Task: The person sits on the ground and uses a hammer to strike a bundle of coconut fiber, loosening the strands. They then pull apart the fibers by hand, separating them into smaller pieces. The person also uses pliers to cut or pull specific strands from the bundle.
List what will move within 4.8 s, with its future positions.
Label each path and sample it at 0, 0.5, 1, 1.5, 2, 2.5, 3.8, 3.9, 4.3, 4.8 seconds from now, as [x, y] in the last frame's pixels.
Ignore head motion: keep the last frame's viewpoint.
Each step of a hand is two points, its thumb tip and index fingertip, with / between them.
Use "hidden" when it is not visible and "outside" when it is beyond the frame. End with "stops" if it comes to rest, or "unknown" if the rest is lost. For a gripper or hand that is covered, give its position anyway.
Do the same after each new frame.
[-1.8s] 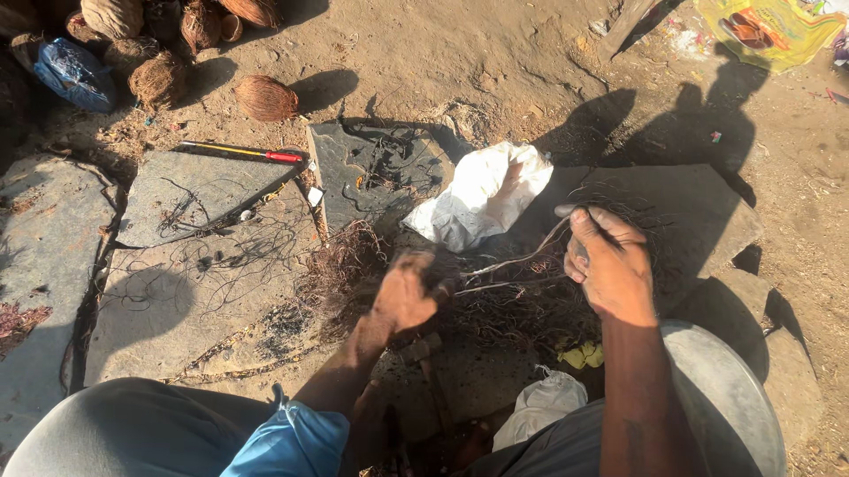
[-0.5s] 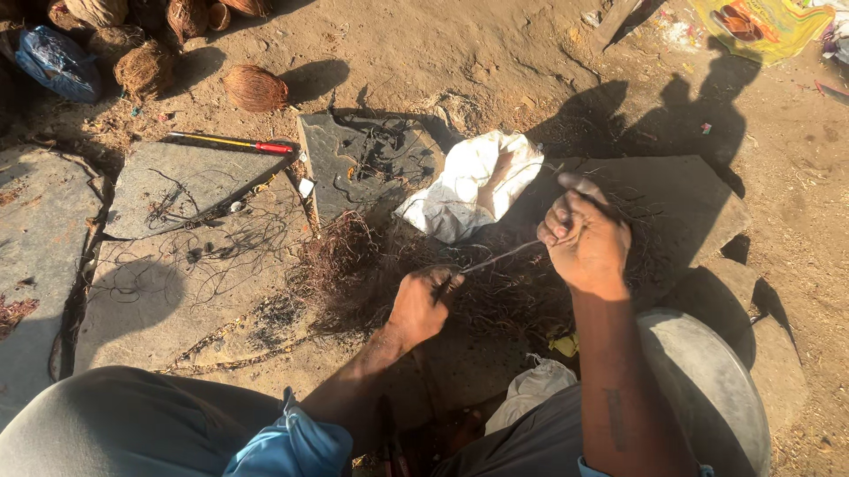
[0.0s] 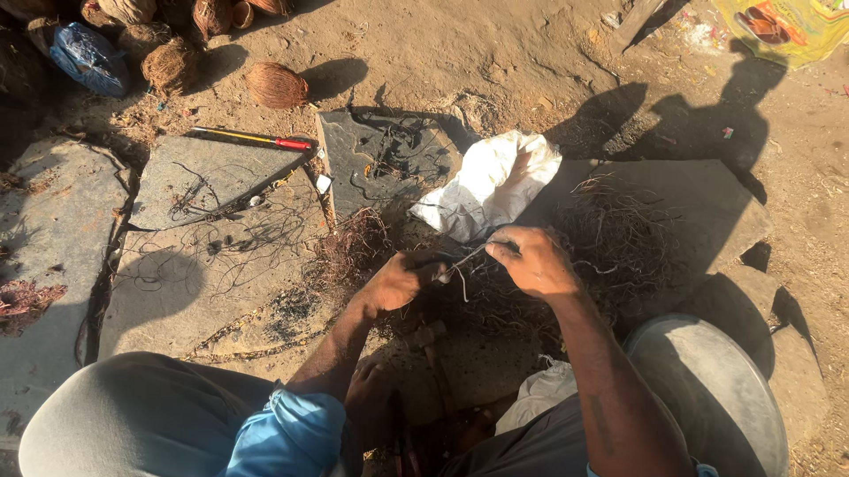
tangled bundle of reddish-brown strands: [440, 281] [423, 270] [432, 272] [443, 278] [441, 277] [432, 276] [401, 281] [406, 278] [470, 272] [477, 260]
long pale wiry strand: [467, 258] [453, 251] [568, 229] [502, 233] [494, 254] [461, 268] [528, 246] [515, 252] [615, 209] [605, 219]
left hand: [448, 270]/[456, 262] [423, 246]/[417, 247] [229, 216]/[230, 227] [435, 275]/[434, 254] [439, 283]/[434, 267] [412, 256]/[411, 259] [339, 229]/[333, 244] [332, 230]/[331, 245] [485, 279]/[475, 240] [471, 260]/[482, 248]
right hand: [487, 250]/[491, 242] [476, 256]/[478, 248] [589, 221]/[591, 220] [538, 220]/[543, 211] [556, 208]/[550, 212] [483, 250]/[484, 246] [626, 221]/[628, 220] [627, 229]/[633, 222] [682, 191]/[682, 189] [686, 194]/[681, 198]

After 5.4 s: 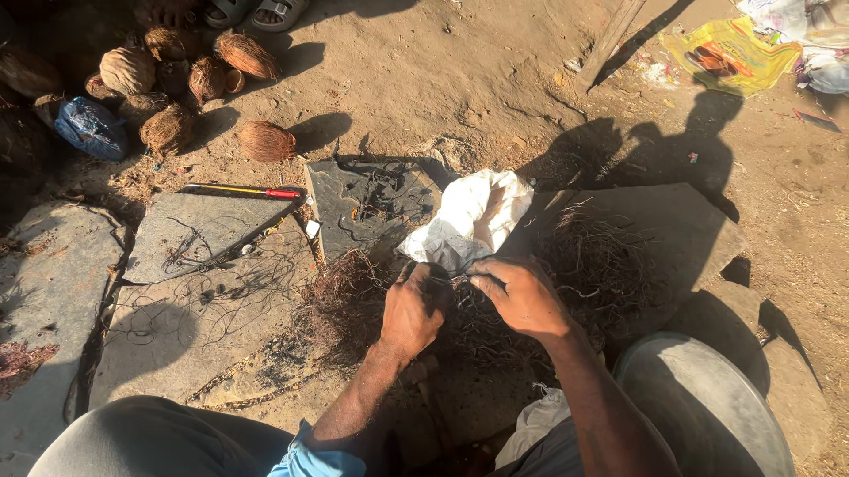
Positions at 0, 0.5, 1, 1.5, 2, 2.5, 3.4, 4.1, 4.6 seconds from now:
tangled bundle of reddish-brown strands: [448, 291] [436, 290] [437, 298] [427, 293] [447, 304] [441, 295] [415, 312] [407, 305] [405, 310]
long pale wiry strand: [464, 276] [449, 274] [454, 283] [458, 261] [521, 252] [562, 269] [492, 248] [492, 259] [491, 255]
left hand: [435, 310]/[434, 281] [438, 287]/[445, 282] [431, 305]/[425, 280] [391, 269]/[390, 258] [461, 315]/[453, 290] [416, 281]/[427, 264] [401, 307]/[397, 292] [383, 287]/[379, 284] [373, 302]/[382, 287]
right hand: [473, 284]/[473, 268] [456, 283]/[460, 265] [456, 292]/[460, 276] [482, 268]/[480, 258] [526, 240]/[526, 230] [635, 208]/[633, 201] [572, 212]/[555, 220] [538, 227]/[540, 220] [565, 222]/[567, 222]

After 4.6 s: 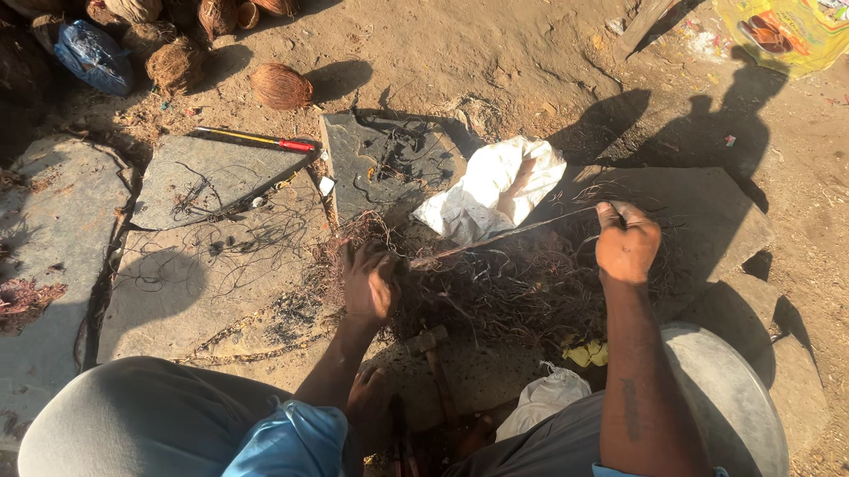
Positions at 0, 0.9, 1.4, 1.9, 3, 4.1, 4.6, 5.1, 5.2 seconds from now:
tangled bundle of reddish-brown strands: [422, 281] [421, 285] [404, 278] [409, 266] [448, 226] [440, 306] [435, 289] [495, 299] [498, 299]
long pale wiry strand: [517, 232] [539, 237] [514, 238] [514, 268] hidden [461, 304] [452, 264] [505, 274] [507, 278]
left hand: [389, 270]/[398, 255] [405, 273]/[400, 284] [362, 256]/[367, 263] [346, 241]/[344, 242] [311, 244]/[302, 256] [402, 231]/[415, 224] [390, 223]/[407, 220] [474, 296]/[478, 283] [472, 295]/[476, 280]
right hand: [601, 205]/[603, 204] [639, 202]/[637, 203] [584, 230]/[605, 226] [644, 238]/[633, 272] [804, 281]/[789, 289] [474, 312]/[472, 304] [467, 284]/[458, 281] [539, 244]/[516, 248] [543, 239]/[522, 242]

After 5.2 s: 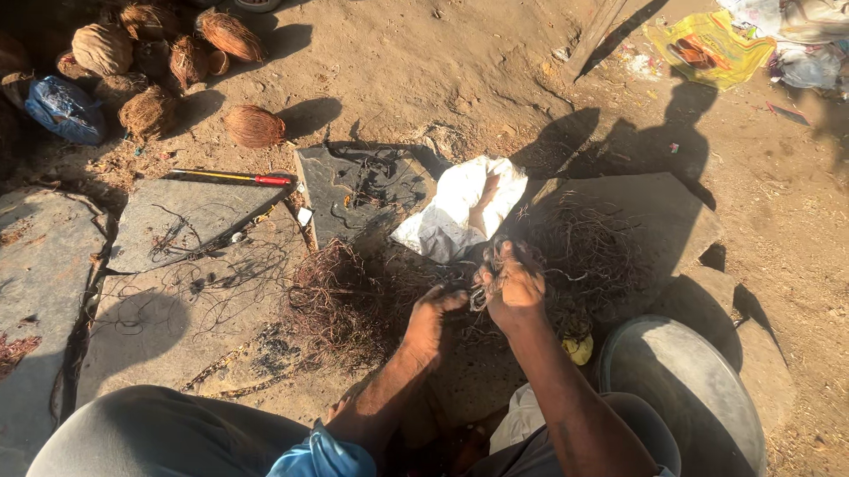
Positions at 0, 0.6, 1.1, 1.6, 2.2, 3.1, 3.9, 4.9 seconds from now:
tangled bundle of reddish-brown strands: [464, 291] [444, 287] [433, 291] stops
long pale wiry strand: [484, 281] [458, 287] [510, 258] [501, 255] hidden hidden hidden hidden
small wooden-handled hammer: [431, 375] [431, 375] [431, 375] [431, 375] [431, 375] [431, 375] [431, 375] [489, 378]
left hand: [455, 301]/[459, 287] [443, 283]/[453, 280] [377, 238]/[383, 238] [268, 288]/[254, 296] [387, 181]/[373, 140] [436, 236]/[447, 208] [424, 249]/[426, 214] [473, 245]/[484, 226]
right hand: [511, 241]/[493, 247] [456, 286]/[458, 261] [492, 268]/[505, 237] [487, 263]/[491, 239] [498, 268]/[521, 221] [420, 315]/[420, 316] [476, 351]/[481, 358] [471, 393]/[485, 391]

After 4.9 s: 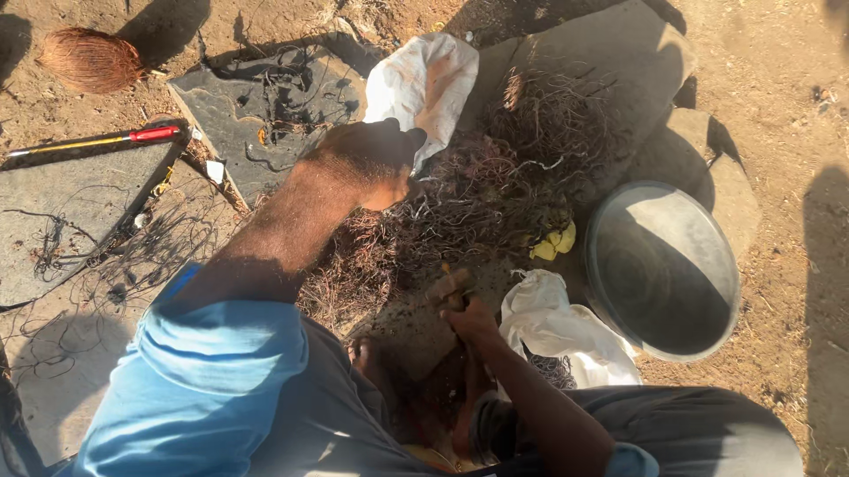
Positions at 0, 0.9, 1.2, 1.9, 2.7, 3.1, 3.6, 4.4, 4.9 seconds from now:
tangled bundle of reddish-brown strands: [458, 199] [457, 185] [465, 179] [456, 209] [436, 219] [423, 221] [430, 200] [445, 191] [445, 184]
red-handled cutting pliers: hidden hidden hidden hidden hidden hidden [433, 357] [489, 219] [481, 207]
small wooden-handled hammer: [458, 305] [457, 326] stops
left hand: [398, 187]/[407, 152] [380, 187]/[376, 133] [379, 200]/[372, 155] [435, 202]/[434, 192] [380, 205]/[378, 204] [382, 178]/[369, 174] [379, 185]/[377, 178] [403, 205]/[406, 203] [386, 187]/[398, 186]
right hand: [443, 320]/[457, 311] [465, 198]/[466, 184] [485, 199]/[492, 194] [449, 220]/[439, 197] [461, 219]/[474, 192] [429, 415]/[429, 412] [434, 356]/[432, 350] [447, 272]/[453, 261] [450, 261]/[451, 251]

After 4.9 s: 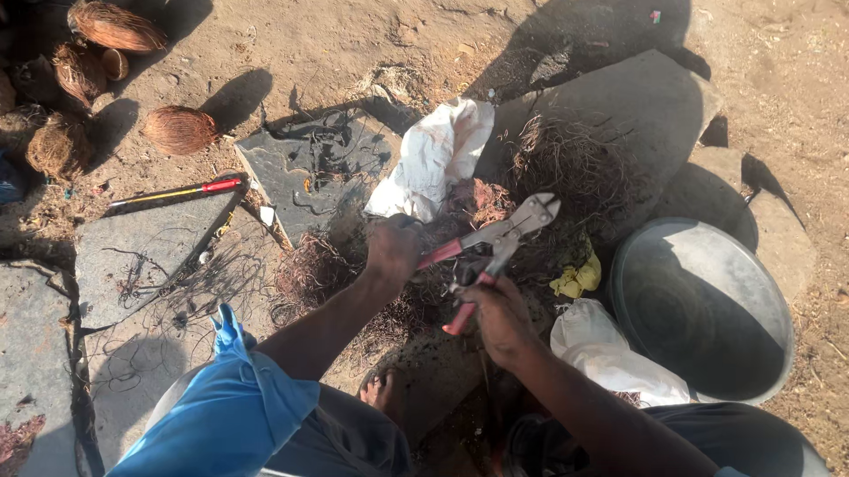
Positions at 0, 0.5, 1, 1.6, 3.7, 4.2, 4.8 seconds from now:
tangled bundle of reddish-brown strands: [462, 228] [473, 230] [471, 231] [474, 234] [460, 242] [472, 249] [333, 294]
long pale wiry strand: hidden hidden hidden hidden [500, 189] [565, 145] [412, 164]
red-handled cutting pliers: [494, 248] [452, 291] [462, 287] [454, 292] hidden hidden hidden
left hand: [414, 233]/[425, 232] [424, 228]/[434, 226] [424, 230]/[428, 234] [429, 198]/[419, 242] [451, 267]/[439, 256] [418, 273]/[411, 269] [292, 262]/[293, 246]
right hand: [468, 297]/[469, 287] [454, 318]/[444, 301] [449, 313]/[466, 280] [440, 322]/[443, 321] [501, 221]/[494, 218] [547, 183]/[543, 178] [415, 138]/[408, 130]

